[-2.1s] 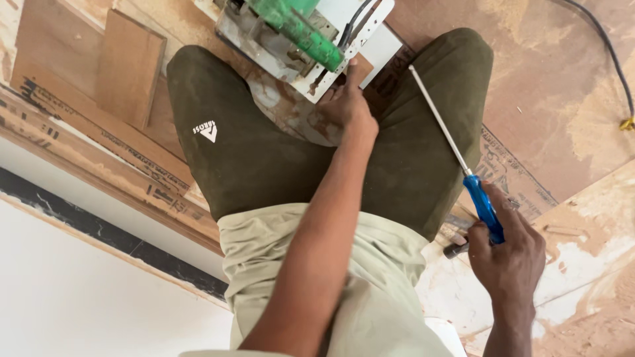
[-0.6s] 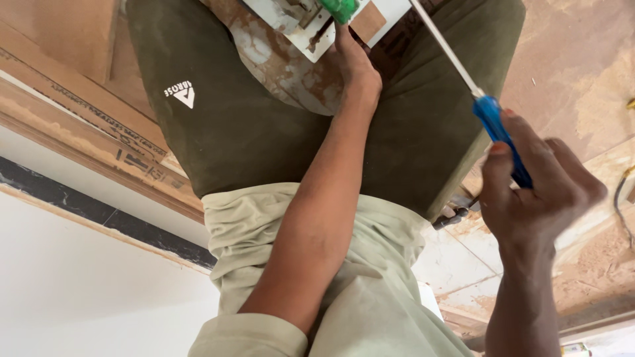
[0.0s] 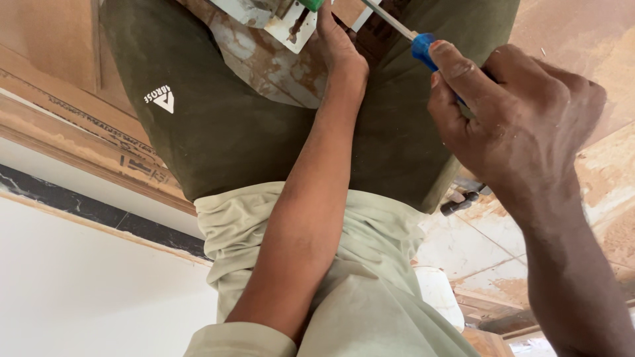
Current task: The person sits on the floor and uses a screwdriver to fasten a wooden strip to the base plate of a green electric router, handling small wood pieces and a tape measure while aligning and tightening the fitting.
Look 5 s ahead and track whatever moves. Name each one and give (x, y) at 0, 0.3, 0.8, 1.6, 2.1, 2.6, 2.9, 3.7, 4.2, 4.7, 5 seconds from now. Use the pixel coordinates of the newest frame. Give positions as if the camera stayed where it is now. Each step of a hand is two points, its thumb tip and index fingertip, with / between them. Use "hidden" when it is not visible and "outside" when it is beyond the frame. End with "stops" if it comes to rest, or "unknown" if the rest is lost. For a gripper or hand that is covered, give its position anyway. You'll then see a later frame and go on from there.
blue-handled screwdriver: (417, 42) (420, 39) (422, 38) (426, 42) (420, 41) (410, 18) (405, 5) outside outside (421, 34) (520, 78)
left hand: outside/(331, 11) outside/(332, 6) outside/(336, 14) outside outside/(326, 1) outside outside outside outside (421, 24)/(407, 31) (393, 14)/(391, 41)
right hand: (449, 76)/(443, 52) (461, 78)/(450, 50) (464, 78)/(454, 51) (465, 81)/(459, 45) (462, 75)/(454, 46) unknown

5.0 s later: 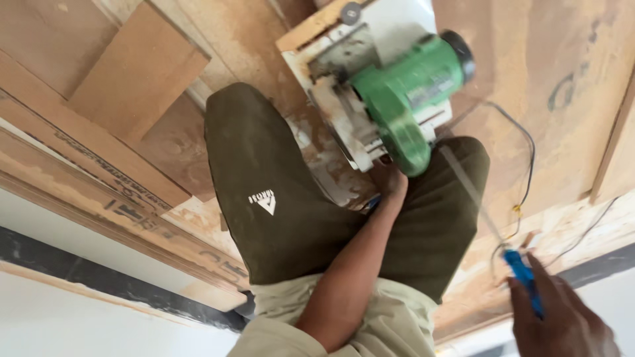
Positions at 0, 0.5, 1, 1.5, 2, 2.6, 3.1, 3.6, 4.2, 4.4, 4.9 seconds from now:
blue-handled screwdriver: (506, 250) (445, 207) (445, 201) stops
blue tape measure: hidden hidden (365, 188) (365, 188) (407, 219) (465, 263) (318, 202) (296, 155) (314, 149) (314, 147) (326, 142)
left hand: (399, 139)/(386, 150) (379, 201)/(371, 178) (313, 163)/(314, 151) (284, 149)/(289, 125) (248, 223)/(244, 208) (371, 260)/(389, 246) (337, 196)/(328, 177) (297, 149)/(292, 146) (323, 140)/(317, 137) (324, 138)/(319, 137) (342, 134)/(327, 137)
right hand: (511, 282)/(524, 253) (431, 215)/(445, 210) (313, 270)/(316, 273) (314, 259)/(319, 255) (340, 225)/(342, 209) (442, 250)/(457, 241) (370, 195)/(376, 190) (445, 175)/(448, 178) (443, 163)/(448, 166) (445, 159)/(449, 160) (488, 162)/(497, 153)

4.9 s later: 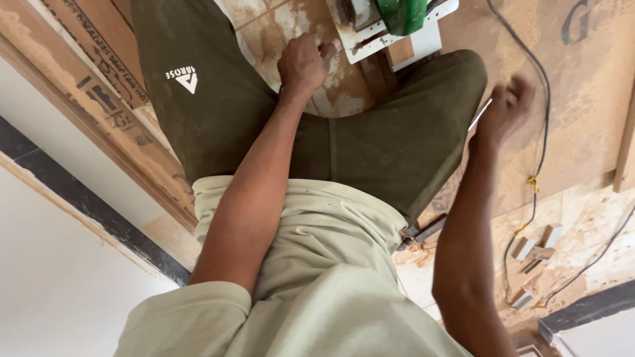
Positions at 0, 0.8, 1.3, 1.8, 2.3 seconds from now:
blue-handled screwdriver: (479, 115) (521, 152) (352, 104) (339, 81) (344, 76)
left hand: (341, 40)/(325, 49) (332, 38)/(322, 49) (331, 37)/(326, 35) (333, 33)/(332, 43) (332, 34)/(330, 42)
right hand: (499, 76)/(508, 69) (514, 172)/(528, 152) (406, 122)/(390, 107) (407, 94)/(390, 79) (394, 102)/(389, 92)

